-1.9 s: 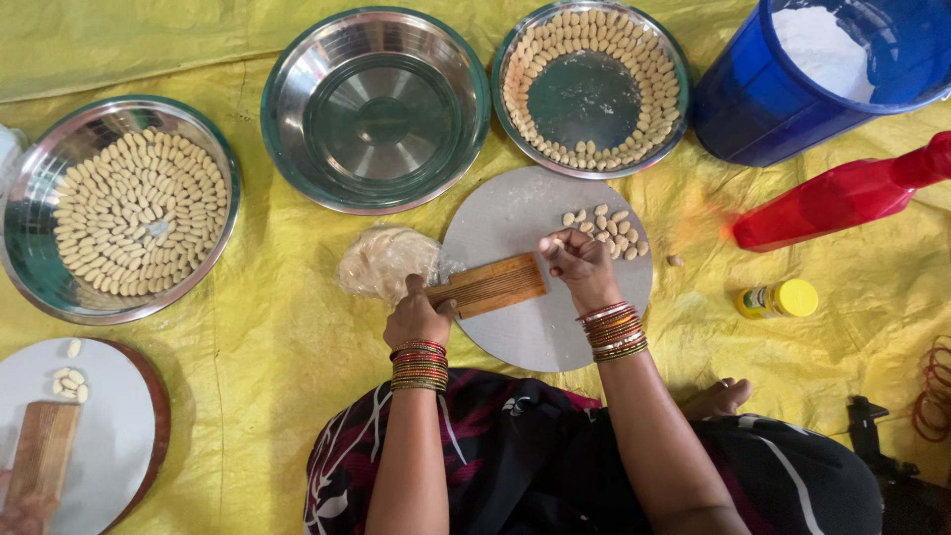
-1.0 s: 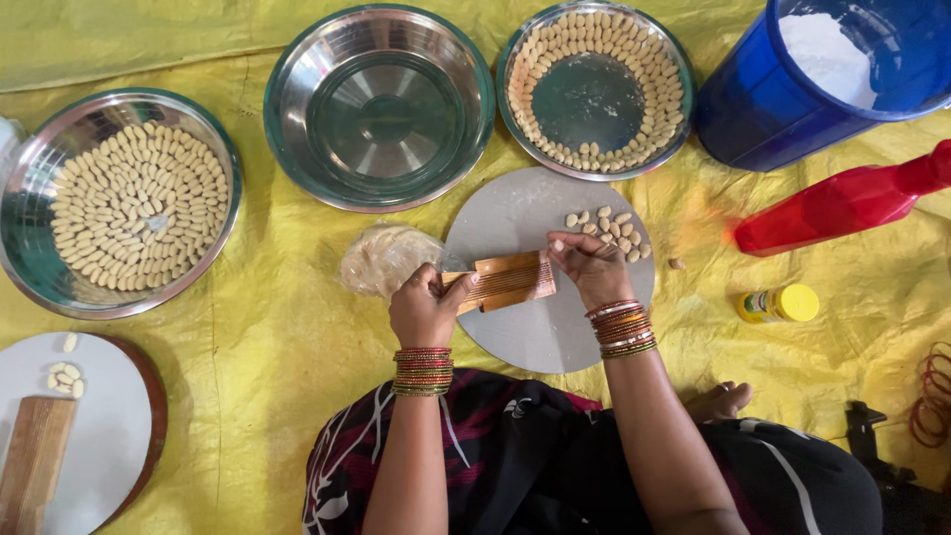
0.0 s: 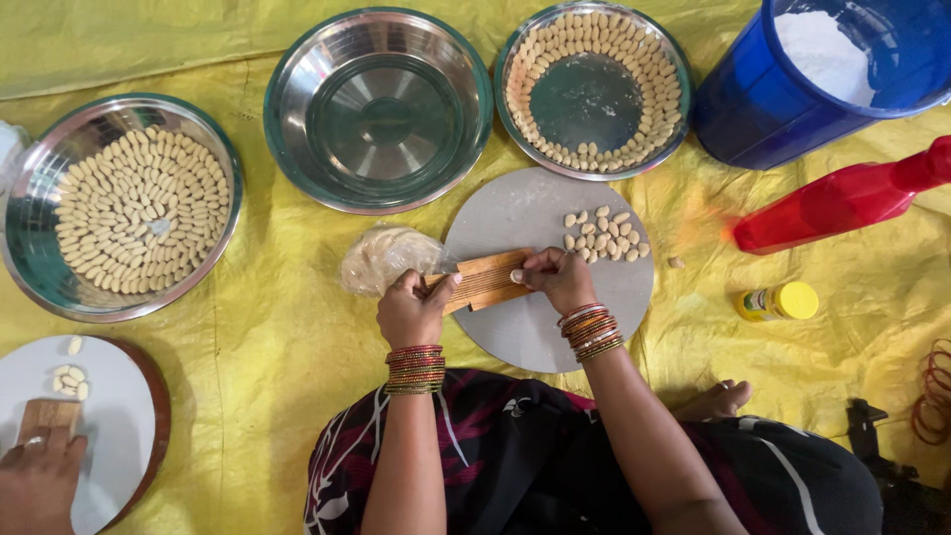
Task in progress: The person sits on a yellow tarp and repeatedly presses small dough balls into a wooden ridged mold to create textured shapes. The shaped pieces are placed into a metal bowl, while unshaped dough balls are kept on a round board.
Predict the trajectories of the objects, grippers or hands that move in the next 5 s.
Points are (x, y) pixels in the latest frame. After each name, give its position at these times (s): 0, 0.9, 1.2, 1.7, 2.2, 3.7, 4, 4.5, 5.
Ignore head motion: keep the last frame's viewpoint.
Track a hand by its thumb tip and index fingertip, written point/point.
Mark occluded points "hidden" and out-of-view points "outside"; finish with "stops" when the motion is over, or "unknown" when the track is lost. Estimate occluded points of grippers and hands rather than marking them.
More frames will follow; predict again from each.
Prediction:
small dough piece: (517, 276) (536, 270) (548, 257) (549, 262) hidden hidden hidden hidden hidden
small dough piece: hidden hidden hidden hidden hidden (478, 289) (484, 288) (528, 256) (483, 292)
left hand: (459, 275)/(430, 301) (462, 274)/(431, 302) (462, 273)/(432, 300) (451, 282)/(426, 306) (433, 292)/(412, 307) (470, 262)/(469, 252) (478, 263)/(466, 254) (482, 268)/(455, 232) (450, 261)/(454, 234)
right hand: (517, 275)/(527, 271) (546, 270)/(544, 266) (561, 266)/(550, 259) (584, 246)/(573, 239) (550, 266)/(554, 260) (479, 301)/(479, 284) (480, 291)/(488, 282) (529, 257)/(523, 248) (487, 299)/(477, 284)

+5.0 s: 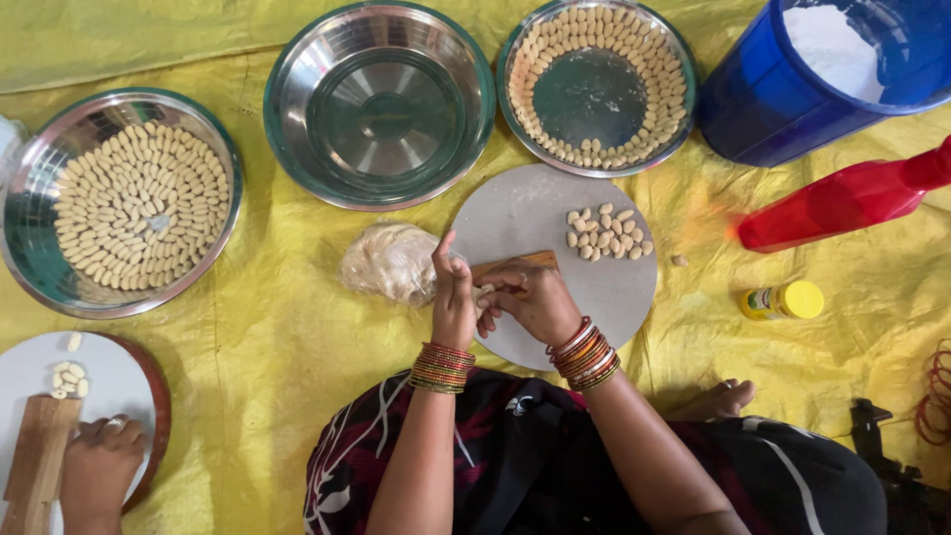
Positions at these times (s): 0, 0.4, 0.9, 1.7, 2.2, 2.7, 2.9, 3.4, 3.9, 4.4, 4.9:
small dough piece: (486, 291) (493, 287) (516, 272) (550, 251) (547, 253) (548, 245) (555, 253) (554, 245) (532, 260) (502, 275) (512, 272)
left hand: (453, 259)/(456, 232) (477, 262)/(472, 230) (498, 269)/(488, 232) (450, 290)/(425, 265) (459, 295)/(425, 270) (468, 280)/(446, 293) (468, 280)/(444, 294) (466, 280)/(444, 295) stops
right hand: (489, 299)/(480, 284) (488, 294)/(484, 280) (515, 261)/(520, 251) (550, 249)/(546, 243) (546, 251)/(541, 243) (547, 243)/(538, 250) (555, 251)/(539, 235) (556, 245)/(548, 238) (534, 261)/(527, 254) (502, 275)/(505, 267) (512, 273)/(518, 266)

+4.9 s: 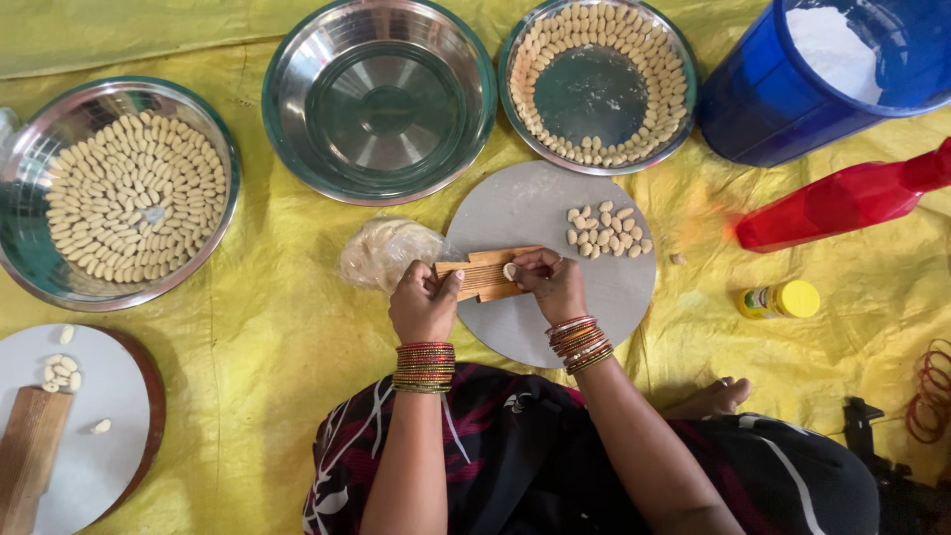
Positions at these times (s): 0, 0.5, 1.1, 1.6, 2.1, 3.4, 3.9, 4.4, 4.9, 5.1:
small dough piece: (510, 270) (519, 268) (524, 267) (531, 270) (542, 272) hidden hidden hidden hidden hidden
small dough piece: hidden hidden hidden hidden hidden (478, 298) (483, 287) (542, 246) (554, 247) (553, 249)
left hand: (460, 272)/(438, 291) (460, 273)/(438, 290) (463, 270)/(439, 290) (461, 272)/(438, 289) (457, 274)/(434, 290) (468, 256)/(469, 245) (480, 259)/(449, 248) (461, 271)/(442, 240) (444, 282)/(428, 266) (445, 285)/(425, 265)
right hand: (510, 271)/(516, 264) (529, 269)/(531, 262) (537, 267)/(537, 265) (534, 266)/(535, 260) (542, 265)/(543, 259) (481, 307)/(474, 292) (484, 296)/(482, 283) (550, 249)/(541, 238) (556, 245)/(552, 240) (556, 246)/(551, 244)

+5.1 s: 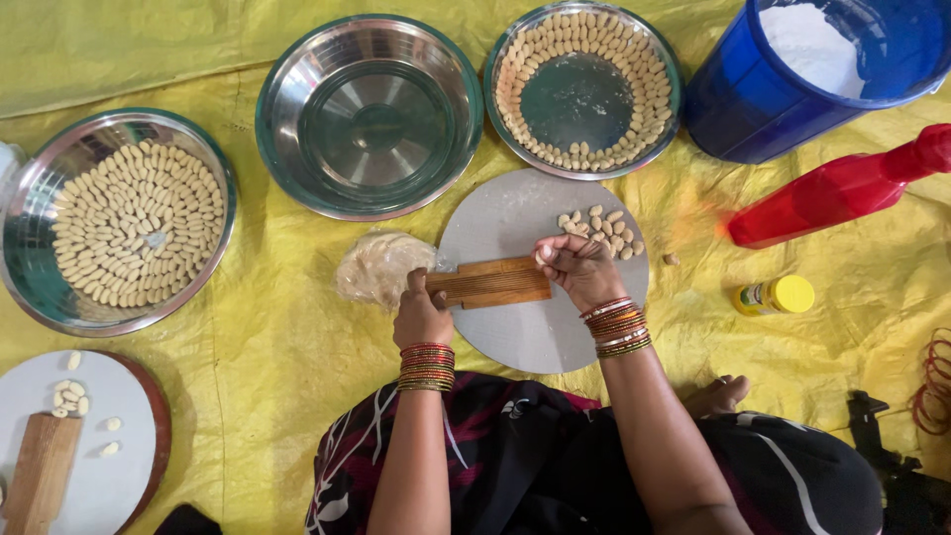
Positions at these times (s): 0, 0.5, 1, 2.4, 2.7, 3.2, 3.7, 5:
small dough piece: (545, 253) (548, 245) (505, 278) (535, 276) (535, 277) hidden hidden hidden
left hand: (442, 293)/(422, 273) (460, 269)/(447, 295) (462, 269)/(450, 291) (457, 269)/(449, 291) (455, 269)/(446, 290) (446, 277)/(436, 296) (482, 273)/(477, 269) (478, 268)/(467, 254)
right hand: (548, 250)/(543, 248) (548, 245)/(543, 249) (505, 277)/(508, 271) (545, 275)/(549, 271) (559, 266)/(553, 264) (548, 275)/(554, 266) (604, 234)/(595, 220) (483, 307)/(488, 295)

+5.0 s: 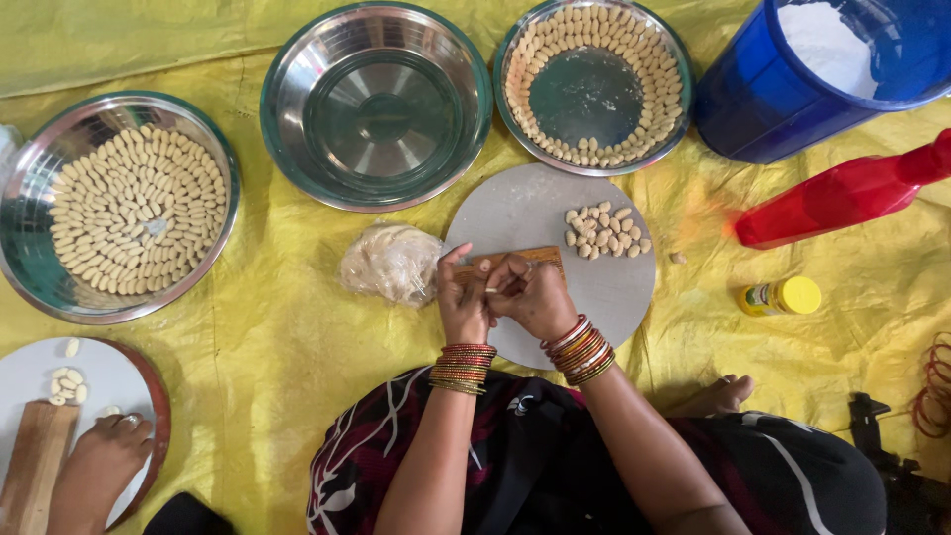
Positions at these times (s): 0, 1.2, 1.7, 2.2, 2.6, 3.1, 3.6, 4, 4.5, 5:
small dough piece: (490, 290) (571, 235) (569, 236) (569, 236) (568, 241) (519, 263) (507, 269) (512, 268) (518, 267) (522, 266)
left hand: (484, 262)/(472, 247) (436, 287)/(421, 258) (448, 278)/(428, 265) (454, 287)/(437, 284) (460, 265)/(450, 288) (464, 259)/(452, 284) stops
right hand: (488, 302)/(493, 289) (570, 233)/(564, 230) (569, 234)/(560, 233) (570, 236)/(567, 231) (569, 241)/(566, 228) (522, 263)/(521, 258) (511, 269)/(517, 262) (517, 268)/(523, 259) (528, 266)/(531, 259) (531, 266)/(536, 261)

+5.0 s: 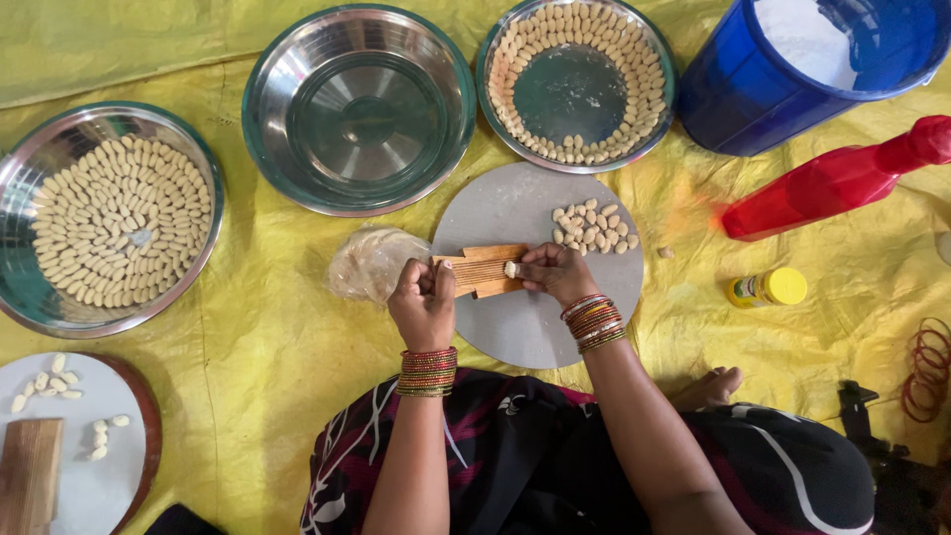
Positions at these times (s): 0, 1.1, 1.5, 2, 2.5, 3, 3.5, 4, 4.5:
small dough piece: hidden hidden hidden hidden hidden (486, 285) (484, 275) (529, 244) (544, 237)
left hand: (445, 263)/(434, 287) (447, 261)/(438, 283) (434, 287)/(423, 295) (459, 266)/(461, 261) (462, 269)/(491, 271) (476, 270)/(477, 258) (473, 265)/(469, 250) (475, 273)/(444, 232) (442, 285)/(417, 276)
right hand: (520, 269)/(525, 263) (515, 269)/(521, 264) (590, 239)/(587, 234) (513, 289)/(500, 259) (477, 312)/(470, 299) (483, 292)/(482, 289) (481, 281)/(475, 271) (530, 243)/(531, 236) (547, 237)/(542, 232)

